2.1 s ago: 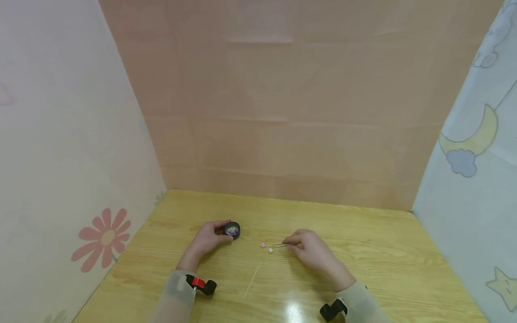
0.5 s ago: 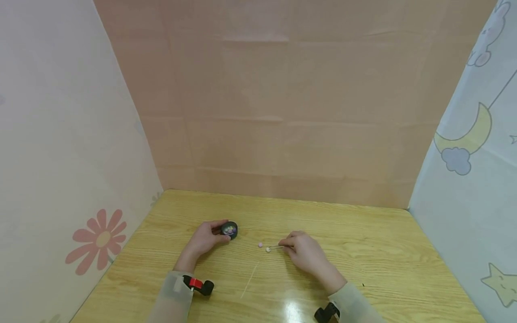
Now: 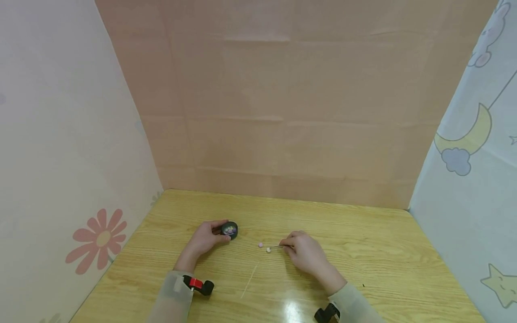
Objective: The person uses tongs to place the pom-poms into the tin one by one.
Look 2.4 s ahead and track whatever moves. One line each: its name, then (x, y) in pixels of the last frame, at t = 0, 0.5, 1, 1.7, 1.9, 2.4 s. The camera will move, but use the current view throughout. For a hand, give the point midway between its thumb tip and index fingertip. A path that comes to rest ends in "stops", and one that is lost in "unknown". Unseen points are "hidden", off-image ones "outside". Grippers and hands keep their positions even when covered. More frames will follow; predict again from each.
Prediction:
small metal tongs: (279, 247) (278, 247) (279, 244) (279, 240) (279, 237) (272, 230)
white pom-pom: (268, 250) (268, 250) (268, 247) (268, 243) (269, 240) (260, 233)
right hand: (286, 250) (285, 250) (285, 248) (286, 244) (287, 243) (278, 235)

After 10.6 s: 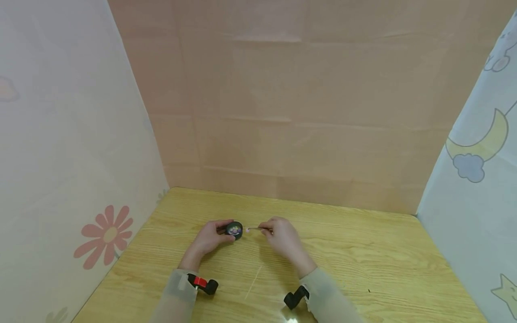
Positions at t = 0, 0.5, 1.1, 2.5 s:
small metal tongs: (258, 229) (246, 227) (244, 229) (340, 238)
pink pom-pom: (247, 231) (237, 230) hidden hidden
right hand: (263, 233) (251, 231) (248, 233) (347, 244)

